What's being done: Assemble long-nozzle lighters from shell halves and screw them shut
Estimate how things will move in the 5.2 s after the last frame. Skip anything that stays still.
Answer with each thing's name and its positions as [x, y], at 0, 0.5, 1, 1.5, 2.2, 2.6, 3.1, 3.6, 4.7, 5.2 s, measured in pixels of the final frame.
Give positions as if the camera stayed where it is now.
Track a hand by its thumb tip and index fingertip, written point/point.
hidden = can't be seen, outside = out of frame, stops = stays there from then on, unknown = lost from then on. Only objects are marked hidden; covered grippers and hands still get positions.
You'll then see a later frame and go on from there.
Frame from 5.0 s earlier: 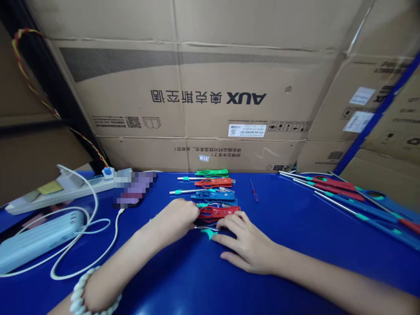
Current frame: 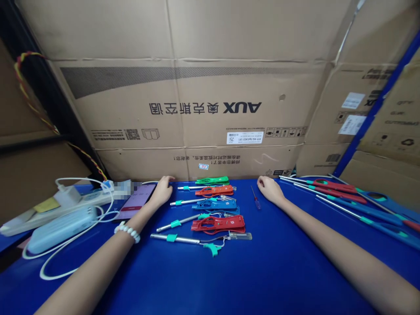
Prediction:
red lighter shell half (cover): [220, 223] [220, 223] [220, 223] [220, 223] [220, 223] [222, 223] [226, 210] [223, 216] [222, 225] [222, 225]
red lighter shell half (base): [222, 230] [222, 230] [222, 230] [222, 230] [222, 230] [222, 231] [227, 226] [227, 241] [231, 247] [229, 246]
metal lighter nozzle with green collar and wires: [177, 239] [177, 239] [177, 239] [177, 239] [177, 239] [177, 239] [177, 230] stops
clear plastic gas tank: [240, 236] [240, 236] [240, 236] [240, 236] [240, 236] [240, 236] [240, 236] [245, 250] [245, 254] [245, 254]
green plastic trigger: [211, 249] [211, 249] [211, 249] [211, 249] [211, 249] [211, 249] [217, 251] hidden hidden [215, 274]

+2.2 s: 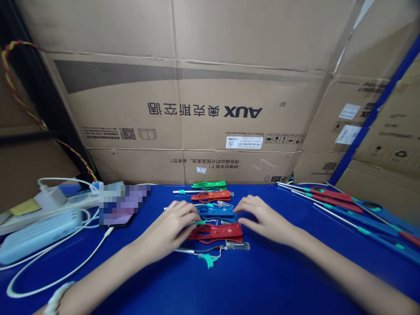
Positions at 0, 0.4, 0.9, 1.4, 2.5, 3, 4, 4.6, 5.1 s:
red lighter shell half (cover): [217, 231] [218, 231] [224, 217] [220, 223] [221, 231] stops
red lighter shell half (base): [219, 239] [218, 240] [223, 234] [223, 252] [227, 258] [226, 257] [218, 260] stops
metal lighter nozzle with green collar and wires: [182, 250] [182, 250] [171, 241] [170, 245] [168, 245] stops
clear plastic gas tank: [238, 246] [238, 246] [238, 246] [242, 263] [244, 269] [244, 269] [247, 273] [257, 278] [237, 232]
green plastic trigger: [208, 260] [208, 260] [212, 263] hidden hidden [210, 290] [204, 286] stops
left hand: [196, 223]/[203, 225] [201, 236]/[210, 233] [212, 272]/[228, 241] [214, 288]/[230, 264] [219, 275]/[225, 272] [216, 270]/[229, 268] [233, 235]/[229, 238] [230, 228]/[231, 232] [222, 222]/[219, 226]
right hand: [239, 216]/[235, 214] [229, 241]/[226, 225] [236, 223]/[236, 216] [234, 231]/[232, 222] [238, 220]/[235, 224] [246, 222]/[247, 225] [252, 278]/[250, 268] [267, 282]/[262, 275] [241, 239]/[242, 237]

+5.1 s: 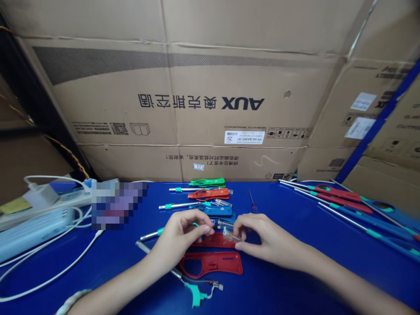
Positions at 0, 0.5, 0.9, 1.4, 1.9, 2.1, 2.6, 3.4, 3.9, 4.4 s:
clear plastic gas tank: [232, 236] [229, 231] [229, 236] [223, 240] [223, 241] [222, 242] [221, 244] [233, 222] [231, 221] [234, 218]
left hand: [215, 226]/[213, 229] [211, 226]/[206, 229] [214, 230]/[210, 233] [215, 235]/[214, 237] [213, 234]/[212, 237] [213, 236]/[212, 240] [210, 237]/[210, 247] [211, 238]/[215, 244] [212, 245]/[215, 250] [211, 285]/[216, 291]
right hand: [237, 244]/[238, 242] [229, 237]/[227, 234] [229, 241]/[225, 239] [230, 244]/[220, 238] [230, 244]/[220, 238] [230, 245]/[220, 240] [229, 245]/[220, 243] [233, 225]/[228, 227] [233, 224]/[228, 225] [239, 224]/[230, 219]

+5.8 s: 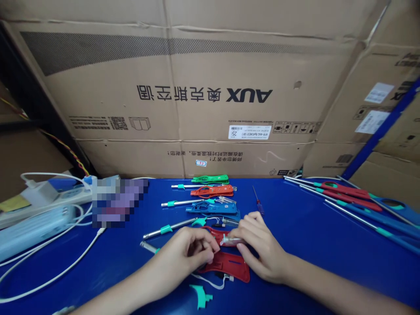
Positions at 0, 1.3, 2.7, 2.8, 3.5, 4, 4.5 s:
metal lighter nozzle with green collar and wires: [156, 251] [159, 253] [158, 253] [158, 253] [159, 254] [179, 274] [177, 272]
clear plastic gas tank: [232, 242] [232, 250] [227, 254] [227, 253] [227, 253] [227, 274] [237, 269]
left hand: [217, 255]/[217, 257] [216, 247]/[216, 261] [214, 248]/[213, 263] [214, 248]/[214, 263] [214, 249]/[213, 264] [189, 263]/[194, 263] [171, 271]/[176, 279]
right hand: [241, 243]/[231, 243] [241, 251]/[230, 252] [237, 256]/[227, 254] [237, 256]/[227, 255] [234, 256]/[226, 258] [236, 278]/[229, 280] [248, 272]/[240, 275]

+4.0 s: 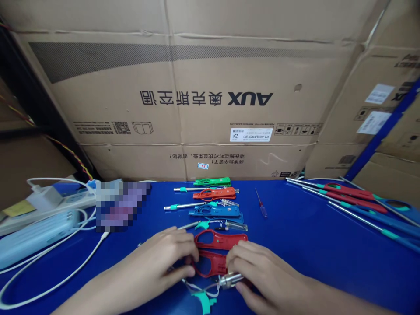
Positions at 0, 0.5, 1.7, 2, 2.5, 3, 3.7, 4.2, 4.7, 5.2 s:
metal lighter nozzle with green collar and wires: [184, 280] [181, 278] [186, 255] [186, 252] [186, 253] [185, 260] [186, 260] [190, 259] [165, 263] [144, 268]
clear plastic gas tank: [232, 279] [241, 274] [238, 246] [236, 254] [239, 250] [239, 254] [239, 257] stops
left hand: [193, 268]/[199, 268] [175, 277]/[181, 285] [177, 257]/[197, 252] [177, 255]/[198, 249] [179, 252]/[196, 250] [178, 256]/[194, 259] [179, 257]/[194, 261] [181, 259]/[195, 263] [187, 267]/[193, 266] [201, 252]/[199, 263]
right hand: [241, 283]/[234, 285] [253, 278]/[245, 280] [240, 247]/[234, 251] [240, 256]/[231, 254] [241, 252]/[232, 250] [241, 255]/[234, 255] [243, 258]/[237, 260] [243, 258]/[236, 260] [243, 257]/[237, 261] [243, 255]/[241, 265]

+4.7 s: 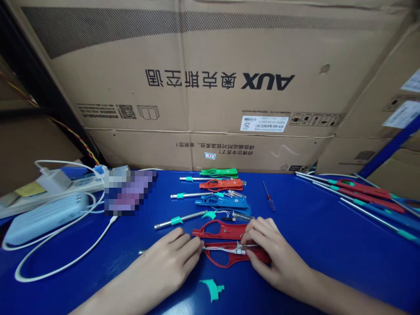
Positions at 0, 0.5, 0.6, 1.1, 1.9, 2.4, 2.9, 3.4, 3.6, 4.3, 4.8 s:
metal lighter nozzle with green collar and wires: [174, 249] [153, 254] [148, 255] [144, 256] [149, 254] [153, 250] [155, 248] [204, 251] stops
left hand: [195, 254]/[201, 253] [210, 241]/[207, 251] [217, 238]/[217, 247] [218, 246]/[222, 255] [218, 242]/[220, 254] [216, 244]/[219, 254] [215, 246]/[221, 255] [204, 234]/[217, 243] [200, 233]/[210, 243] [198, 242]/[202, 254] [200, 243]/[203, 256]
right hand: [252, 248]/[245, 252] [252, 247]/[249, 256] [252, 247]/[249, 256] [250, 249]/[234, 250] [247, 252]/[234, 249] [246, 253]/[235, 250] [247, 253]/[235, 251] [251, 250]/[248, 257] [250, 251]/[251, 261] [253, 252]/[248, 260] [249, 258]/[245, 258]

